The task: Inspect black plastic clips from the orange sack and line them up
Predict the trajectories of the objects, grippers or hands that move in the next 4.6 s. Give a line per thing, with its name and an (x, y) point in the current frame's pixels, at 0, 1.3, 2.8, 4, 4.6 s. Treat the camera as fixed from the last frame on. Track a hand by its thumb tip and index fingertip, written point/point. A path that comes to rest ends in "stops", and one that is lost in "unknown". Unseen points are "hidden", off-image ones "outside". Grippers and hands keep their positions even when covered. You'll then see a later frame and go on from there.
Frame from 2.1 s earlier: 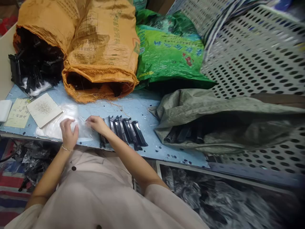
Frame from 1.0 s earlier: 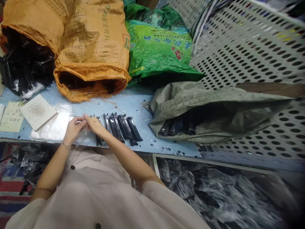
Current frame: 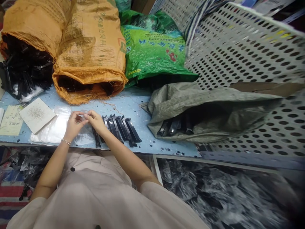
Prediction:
clear plastic bag: (85, 130) (88, 126) (60, 126) (75, 121) (76, 119)
bunch of black plastic clips: (97, 137) (122, 121) (50, 127) (74, 117) (75, 117)
left hand: (85, 119)/(82, 117) (85, 119)/(88, 115) (53, 128)/(50, 124) (78, 125)/(78, 124) (78, 124)/(78, 122)
right hand: (85, 114)/(87, 117) (120, 128)/(115, 127) (146, 115)/(142, 120) unknown

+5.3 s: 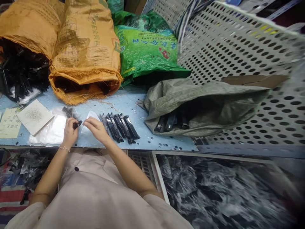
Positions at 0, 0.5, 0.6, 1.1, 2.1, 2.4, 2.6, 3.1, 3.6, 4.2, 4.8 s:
clear plastic bag: (71, 118) (70, 118) (65, 129) hidden hidden hidden hidden hidden hidden hidden hidden
clear plastic bag: (91, 121) (91, 127) (91, 127) (79, 129) (84, 120) (100, 113) (101, 113) (97, 106) (102, 111) (53, 167) hidden
bunch of black plastic clips: (71, 117) (70, 117) (63, 133) hidden hidden hidden hidden hidden hidden hidden hidden
bunch of black plastic clips: (107, 127) (107, 127) (107, 127) (107, 127) (107, 127) (107, 127) (107, 127) (122, 120) (98, 116) (52, 165) hidden
bunch of black plastic clips: (118, 127) (118, 127) (118, 127) (118, 127) (118, 127) (118, 127) (118, 127) (118, 127) (118, 127) (111, 127) (90, 121)
left hand: (77, 124)/(78, 122) (73, 124)/(73, 123) (59, 145)/(60, 144) unknown
right hand: (83, 121)/(82, 125) (88, 132)/(87, 125) (84, 134)/(82, 126) (78, 123)/(77, 123) (155, 74)/(149, 80) (97, 114)/(98, 118) (109, 114)/(109, 117) (117, 128)/(115, 129) (100, 125)/(99, 124) (117, 131)/(119, 127) (91, 127)/(89, 127)

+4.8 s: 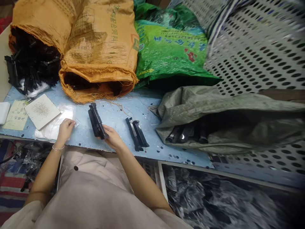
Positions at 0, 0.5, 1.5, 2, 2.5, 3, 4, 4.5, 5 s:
bunch of black plastic clips: (97, 122) (91, 117) (43, 173) hidden hidden hidden hidden hidden hidden
bunch of black plastic clips: (137, 134) (137, 134) (133, 123) (125, 127) (81, 119) (78, 116) (74, 129) hidden hidden
clear plastic bag: (68, 121) (71, 122) (40, 161) hidden hidden hidden hidden hidden hidden
left hand: (76, 123)/(75, 125) (70, 127)/(71, 126) (46, 181)/(46, 179) (60, 151)/(61, 154) (63, 122)/(62, 124) (63, 123)/(61, 124) (69, 140)/(77, 129) unknown
right hand: (98, 128)/(95, 128) (89, 122)/(90, 123) (125, 129)/(124, 122) (126, 134)/(123, 133) (83, 127)/(81, 127) (78, 123)/(75, 123) (77, 135)/(76, 136) (74, 132)/(72, 131) (102, 105)/(98, 99)

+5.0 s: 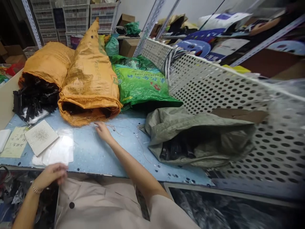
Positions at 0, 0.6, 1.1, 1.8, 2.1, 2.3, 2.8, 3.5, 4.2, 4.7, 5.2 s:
orange woven sack: (91, 81) (93, 73) (101, 67) (94, 75) (95, 81) stops
bunch of black plastic clips: hidden hidden hidden (101, 103) (101, 110) (96, 135) (99, 144) (102, 146) stops
bunch of black plastic clips: hidden hidden hidden hidden hidden (115, 119) (115, 119) (104, 127) (91, 136) (91, 151) (91, 152)
bunch of black plastic clips: hidden hidden hidden hidden hidden hidden hidden hidden (109, 117) (107, 117) (105, 132)
left hand: (65, 170)/(69, 169) (70, 91)/(71, 90) (85, 65)/(87, 67) (72, 103)/(62, 92) (82, 116)/(75, 107) (89, 128)/(96, 127) (96, 132)/(100, 137) (99, 137)/(97, 130) (92, 127)/(92, 129) (90, 141)/(87, 143) (106, 131)/(107, 126)
right hand: (97, 128)/(94, 123) (109, 90)/(109, 86) unknown

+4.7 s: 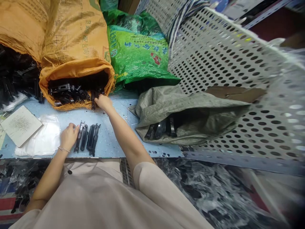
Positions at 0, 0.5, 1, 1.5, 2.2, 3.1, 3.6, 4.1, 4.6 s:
bunch of black plastic clips: (78, 137) (78, 139) (77, 143) hidden hidden hidden hidden hidden hidden
bunch of black plastic clips: (95, 99) (89, 122) (73, 118) (82, 120) (75, 138) hidden hidden hidden hidden
bunch of black plastic clips: hidden hidden hidden hidden (100, 82) (79, 124) (73, 135) hidden hidden
bunch of black plastic clips: hidden hidden hidden hidden hidden (100, 96) (102, 87) (94, 105) (81, 119)
left hand: (77, 127)/(75, 128) (91, 118)/(93, 111) (68, 109)/(70, 104) (78, 111)/(81, 107) (76, 129)/(74, 129) (81, 113)/(83, 115) (70, 126)/(71, 127) (86, 117)/(83, 105) (85, 122)/(83, 112)
right hand: (97, 98)/(100, 99) (95, 116)/(95, 117) (98, 134)/(101, 143) (164, 149)/(147, 143) (98, 87)/(98, 83) (86, 114)/(88, 120) (95, 93)/(95, 91) (95, 114)/(96, 106) (84, 109)/(88, 110)

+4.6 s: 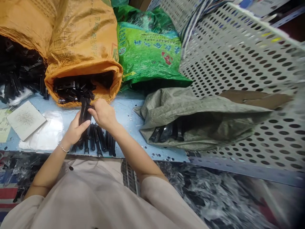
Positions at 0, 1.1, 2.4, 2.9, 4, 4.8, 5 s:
bunch of black plastic clips: (85, 116) (74, 131) (55, 143) (20, 174) hidden hidden hidden
clear plastic bag: hidden hidden (50, 132) (27, 167) hidden hidden hidden
bunch of black plastic clips: hidden (85, 129) (85, 129) (85, 129) (56, 129) (58, 138) (60, 135)
clear plastic bag: hidden hidden hidden hidden (48, 137) (47, 137) (42, 141)
right hand: (88, 106)/(92, 107) (79, 146)/(80, 134) (65, 140)/(61, 147) (68, 145)/(64, 139) (58, 137)/(59, 135) (59, 143)/(60, 142) (61, 141)/(58, 143)

